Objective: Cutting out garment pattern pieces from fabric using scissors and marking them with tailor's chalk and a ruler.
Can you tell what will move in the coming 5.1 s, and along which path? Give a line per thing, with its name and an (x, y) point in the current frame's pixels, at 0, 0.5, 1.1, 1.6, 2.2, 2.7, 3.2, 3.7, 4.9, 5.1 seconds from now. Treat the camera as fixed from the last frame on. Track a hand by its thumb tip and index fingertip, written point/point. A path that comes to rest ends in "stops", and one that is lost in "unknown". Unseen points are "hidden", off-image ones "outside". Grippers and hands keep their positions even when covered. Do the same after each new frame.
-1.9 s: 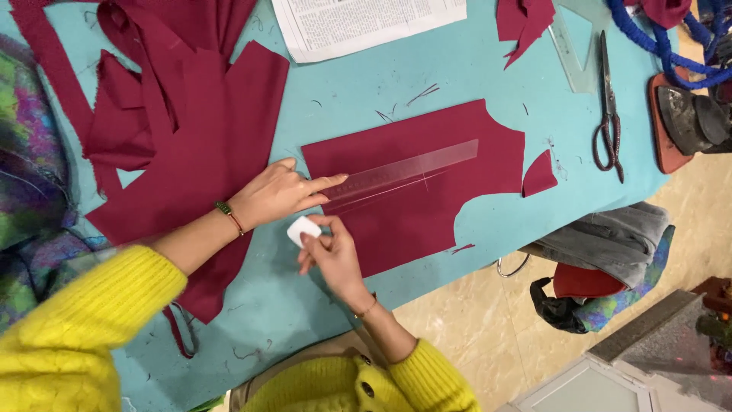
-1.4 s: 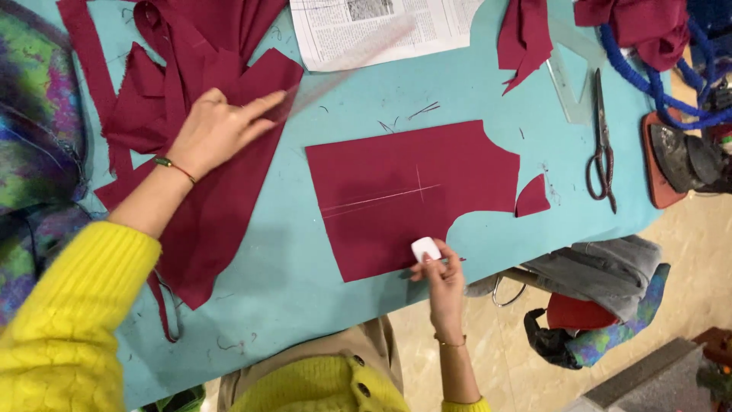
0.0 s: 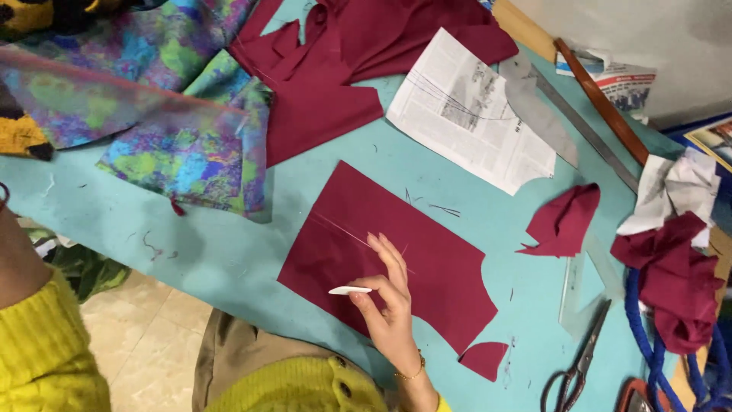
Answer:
long clear plastic ruler: hidden hidden (298, 211) (292, 173) (299, 165) (297, 162) (292, 168) (287, 178) (255, 169) (255, 168)
white tailor's chalk: (349, 291) (363, 298) (389, 289) (413, 251) (401, 244) (418, 256) (393, 238) (376, 227) (369, 226) (363, 222)
right hand: (355, 288)/(347, 289) (368, 296)/(362, 297) (390, 295)/(387, 297) (412, 263)/(416, 264) (403, 260)/(400, 257) (422, 272)/(417, 268) (397, 254)/(395, 252) (383, 244)/(380, 242) (379, 237)/(381, 238) (373, 236)/(374, 237)

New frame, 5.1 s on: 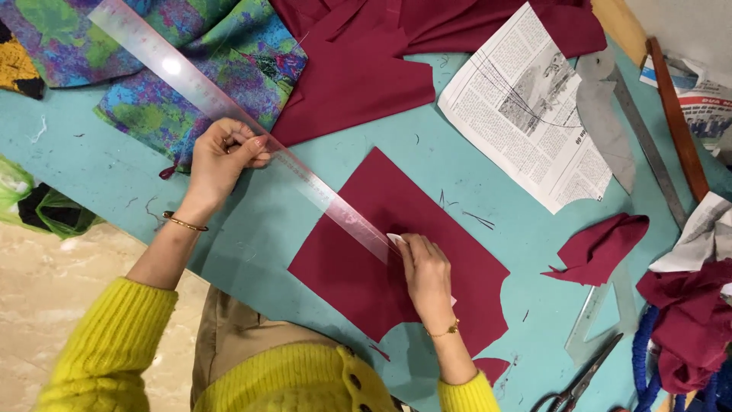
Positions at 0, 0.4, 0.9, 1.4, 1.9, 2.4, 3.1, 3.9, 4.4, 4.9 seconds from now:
long clear plastic ruler: (281, 160) (281, 162) (282, 166) (332, 235) (570, 287) (572, 302) (580, 308) stops
white tailor's chalk: (395, 238) (375, 222) (343, 173) (389, 329) (539, 341) stops
maroon fabric bodice piece: (395, 252) (395, 252) (395, 252) (395, 252) (395, 252) (395, 252) (395, 252) (410, 251) (399, 245) (456, 183)
left hand: (260, 137)/(253, 137) (263, 140)/(253, 139) (261, 140)/(252, 140) (306, 206)/(299, 209) (310, 271)/(293, 251) (300, 262)/(295, 261) (265, 251)/(265, 239) (325, 285)/(308, 251) (301, 228)/(290, 199) (319, 95)/(364, 81)
right hand: (397, 242)/(398, 243) (376, 224)/(377, 225) (353, 176)/(353, 177) (395, 325)/(394, 329) (551, 347)/(545, 348) (534, 336)/(553, 336) (310, 281)/(308, 277) (337, 287)/(336, 277) (513, 302)/(513, 292) outside

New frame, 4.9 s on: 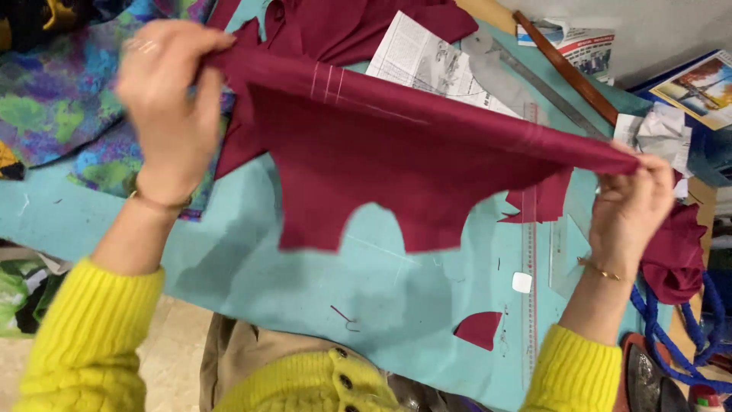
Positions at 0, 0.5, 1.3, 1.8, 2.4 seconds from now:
maroon fabric bodice piece: (383, 154) (389, 174) (386, 186) (384, 188) (372, 256)
left hand: (201, 70)/(225, 50) (266, 233)/(276, 230) (263, 257)/(270, 249) (262, 259)/(267, 257) (234, 327)/(232, 324)
right hand: (630, 168)/(635, 164) (524, 241)/(527, 237) (510, 258)/(516, 247) (495, 264)/(495, 265) (487, 352)/(488, 361)

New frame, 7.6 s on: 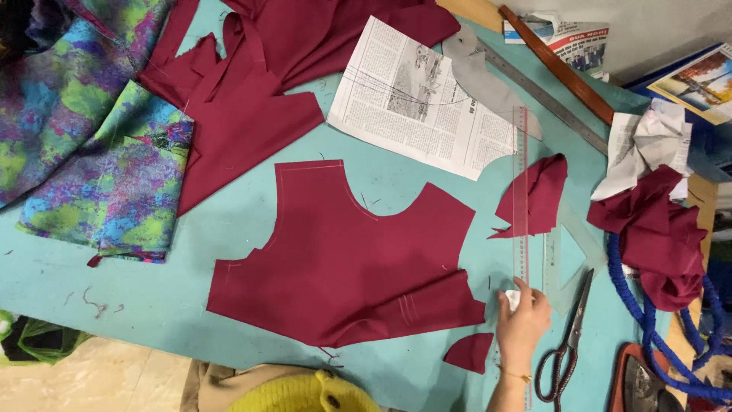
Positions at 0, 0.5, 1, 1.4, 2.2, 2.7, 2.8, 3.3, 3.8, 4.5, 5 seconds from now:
white tailor's chalk: (511, 300) (513, 307) (395, 226) (349, 184) (359, 199) (353, 195) (354, 198) (355, 201) (370, 208) (374, 213) (378, 218)
right hand: (499, 294)/(513, 280) (503, 301)/(510, 305) (399, 226)/(397, 221) (349, 186)/(352, 175) (359, 202)/(357, 192) (354, 200)/(352, 191) (357, 204)/(353, 196) (358, 204)/(354, 198) (373, 211)/(366, 205) (377, 213)/(376, 214) (379, 218)/(381, 221)

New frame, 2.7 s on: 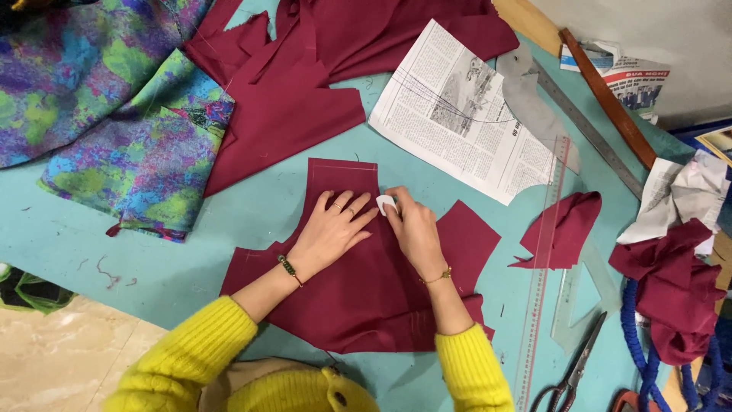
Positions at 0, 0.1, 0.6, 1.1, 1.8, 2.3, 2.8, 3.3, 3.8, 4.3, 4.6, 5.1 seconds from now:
white tailor's chalk: (387, 204) (387, 207) (389, 211) (402, 220) (406, 226) (408, 231) (383, 198) (381, 179) (381, 187) (388, 169) (380, 182) (414, 160)
left hand: (371, 233)/(376, 212) (371, 232)/(375, 212) (375, 242)/(379, 221) (375, 246)/(380, 225) (380, 251)/(386, 230) (382, 250)/(387, 230) (366, 221)/(369, 201) (367, 215)/(369, 197) (365, 205)/(368, 189) (365, 201)/(366, 185) (365, 199)/(366, 183) (363, 205)/(366, 184)
right hand: (388, 209)/(386, 200) (389, 214)/(387, 205) (391, 215)/(388, 207) (404, 223)/(398, 216) (409, 226)/(408, 227) (410, 231)/(411, 235) (382, 201)/(384, 193) (381, 184)/(383, 175) (380, 189)/(382, 182) (387, 172)/(390, 165) (379, 183)/(382, 177) (414, 164)/(418, 155)

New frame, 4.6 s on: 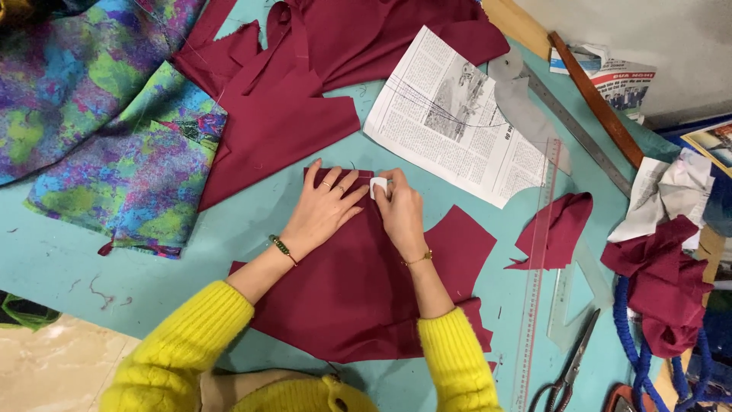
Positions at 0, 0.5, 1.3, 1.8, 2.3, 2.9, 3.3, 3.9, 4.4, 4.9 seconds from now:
white tailor's chalk: (379, 188) (412, 165) (397, 232) (421, 233) (480, 259) (515, 287) stops
maroon fabric bodice piece: (360, 280) (360, 280) (360, 280) (360, 280) (360, 280) (360, 280) (368, 276) (661, 278) (680, 275) (680, 275)
left hand: (364, 204)/(365, 188) (363, 211)/(365, 189) (387, 266)/(393, 241) (387, 263)/(391, 238) (342, 249)/(341, 221) (310, 260)/(295, 240) (332, 287)/(327, 258) (312, 267)/(303, 239) (300, 253)/(287, 225) (303, 248)/(293, 220)
right hand: (378, 188)/(380, 182) (412, 168)/(416, 159) (402, 233)/(395, 227) (435, 236)/(426, 237) (484, 261)/(483, 263) (443, 318)/(451, 292) (389, 339)/(393, 336) outside (591, 275)/(614, 268) (520, 295)/(535, 295)

